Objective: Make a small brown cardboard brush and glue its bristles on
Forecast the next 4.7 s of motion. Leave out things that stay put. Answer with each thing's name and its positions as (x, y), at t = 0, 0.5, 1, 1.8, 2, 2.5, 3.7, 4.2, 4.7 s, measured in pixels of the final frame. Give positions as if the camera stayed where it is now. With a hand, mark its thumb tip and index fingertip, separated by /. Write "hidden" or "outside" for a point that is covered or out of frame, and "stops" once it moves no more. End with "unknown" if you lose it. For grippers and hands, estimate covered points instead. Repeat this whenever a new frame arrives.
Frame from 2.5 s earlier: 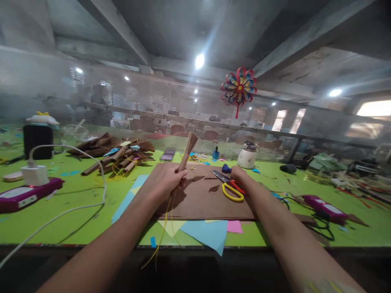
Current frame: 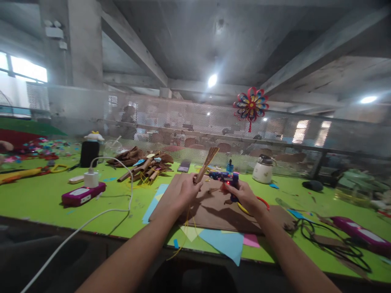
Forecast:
brown cardboard brush with yellow string: (202, 173) (198, 171) (201, 170) (223, 186) (226, 188) (227, 188) (206, 169) (205, 169) (201, 169)
blue hot glue gun: (229, 178) (229, 179) (233, 178) (251, 173) (252, 175) (252, 176) (238, 178) (235, 178) (234, 176)
left hand: (203, 183)/(202, 179) (200, 182)/(197, 180) (199, 175)/(203, 177) (218, 189)/(221, 197) (221, 191)/(225, 199) (224, 192)/(225, 197) (205, 175)/(208, 179) (203, 180)/(202, 172) (201, 177)/(201, 176)
right hand: (226, 185)/(223, 188) (227, 186)/(225, 187) (228, 183)/(229, 184) (241, 169)/(243, 169) (239, 171)/(242, 171) (237, 171)/(241, 172) (230, 180)/(231, 184) (228, 182)/(233, 192) (228, 180)/(229, 187)

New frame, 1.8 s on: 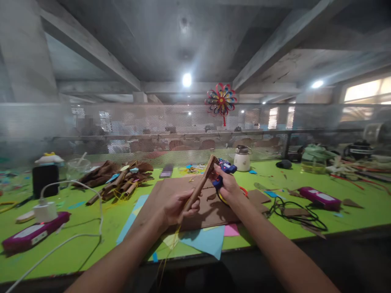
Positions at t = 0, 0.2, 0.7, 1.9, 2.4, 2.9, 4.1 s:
brown cardboard brush with yellow string: (199, 187) (203, 188) (204, 188) (180, 173) (180, 173) (177, 173) (183, 177)
blue hot glue gun: (224, 168) (226, 170) (226, 170) (214, 176) (213, 175) (210, 174) (204, 178)
left hand: (195, 191)/(198, 198) (198, 192)/(202, 200) (200, 193)/(203, 197) (180, 180)/(184, 183) (180, 185)/(178, 177) (178, 182)/(178, 181) (186, 187)/(186, 189)
right hand: (214, 166)/(217, 166) (213, 168)/(217, 167) (212, 169)/(217, 169) (206, 179)/(209, 182) (206, 180)/(213, 189) (205, 180)/(207, 186) (202, 182)/(202, 192)

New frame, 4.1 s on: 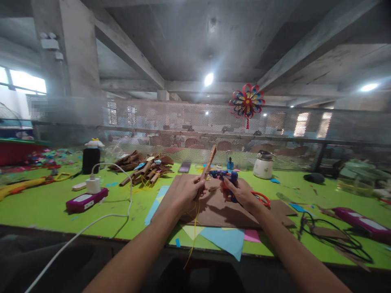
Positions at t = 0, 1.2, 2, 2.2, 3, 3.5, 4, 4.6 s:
blue hot glue gun: (227, 177) (227, 177) (228, 177) (227, 177) (226, 178) (223, 179) (244, 181) (245, 184)
right hand: (225, 180)/(223, 189) (223, 180)/(226, 190) (224, 181)/(228, 191) (223, 181)/(227, 191) (221, 183)/(227, 193) (220, 185)/(222, 189) (241, 187)/(246, 187) (236, 186)/(235, 187)

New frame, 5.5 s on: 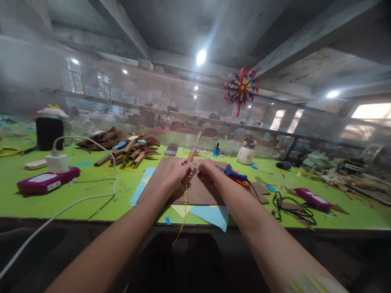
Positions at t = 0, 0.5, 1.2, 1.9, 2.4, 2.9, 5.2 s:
brown cardboard brush with yellow string: (192, 156) (194, 156) (193, 156) (200, 158) stops
small leaf-shaped brown cardboard piece: hidden (197, 163) (197, 159) (205, 156) (203, 158) (203, 158) hidden

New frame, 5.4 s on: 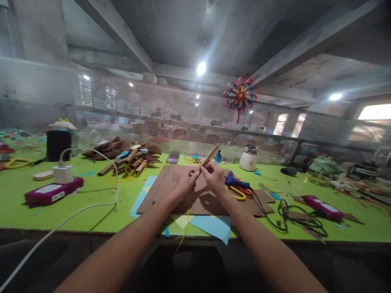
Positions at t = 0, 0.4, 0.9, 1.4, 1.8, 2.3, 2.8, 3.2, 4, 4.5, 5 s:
right hand: (202, 167)/(204, 171) (205, 165)/(207, 169) (210, 164)/(210, 171) (209, 165)/(209, 172) (208, 166)/(208, 173) (207, 169)/(207, 173) (207, 170)/(206, 174) (206, 168)/(206, 174) (204, 170)/(204, 176) (208, 165)/(203, 164) (208, 165)/(204, 166)

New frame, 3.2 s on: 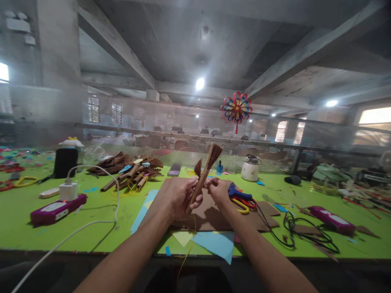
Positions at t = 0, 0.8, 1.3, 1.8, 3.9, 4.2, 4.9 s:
brown cardboard brush with yellow string: (203, 177) (203, 177) (203, 178) (204, 180) (204, 179) (200, 177) (191, 176)
small leaf-shaped brown cardboard piece: (198, 168) (197, 169) (198, 169) (201, 170) hidden (200, 173) (190, 170)
left hand: (198, 180)/(205, 192) (198, 182)/(204, 192) (199, 181)/(203, 190) (200, 183)/(207, 190) (204, 185)/(200, 192) (200, 183)/(198, 188) (191, 179)/(194, 185)
right hand: (207, 181)/(207, 187) (205, 182)/(206, 189) (209, 177)/(204, 177) (208, 178)/(204, 178) (205, 181)/(205, 182) (211, 177)/(211, 177) (234, 195)/(237, 196)

